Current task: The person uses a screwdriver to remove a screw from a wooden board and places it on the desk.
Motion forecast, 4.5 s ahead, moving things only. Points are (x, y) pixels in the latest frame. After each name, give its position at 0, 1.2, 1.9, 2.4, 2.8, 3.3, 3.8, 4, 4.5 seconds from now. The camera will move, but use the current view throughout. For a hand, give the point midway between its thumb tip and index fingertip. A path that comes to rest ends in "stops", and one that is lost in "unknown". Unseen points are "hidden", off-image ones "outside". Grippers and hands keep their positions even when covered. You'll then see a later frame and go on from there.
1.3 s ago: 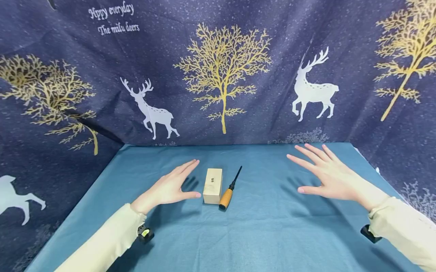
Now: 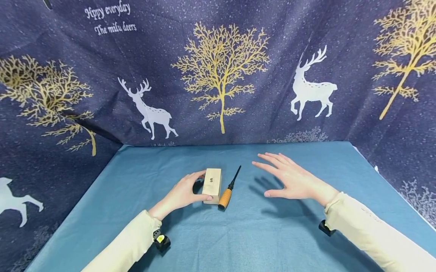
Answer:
orange-handled screwdriver: (230, 190) (230, 190) (230, 190) (230, 189) (236, 192) (238, 194) (239, 194) (241, 194) (247, 191)
left hand: (208, 184) (203, 184) (205, 185) (203, 186) (201, 187) stops
right hand: (259, 179) (234, 192) (226, 201) (226, 202) (228, 201) (227, 203) (227, 204) (229, 204) (234, 196)

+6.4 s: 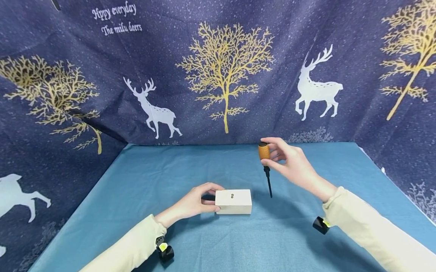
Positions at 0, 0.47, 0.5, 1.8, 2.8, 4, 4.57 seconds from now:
orange-handled screwdriver: (266, 166) (262, 161) (261, 161) (248, 166) (243, 166) stops
right hand: (262, 152) (264, 143) (263, 143) (253, 147) (244, 144) (243, 147) (241, 148)

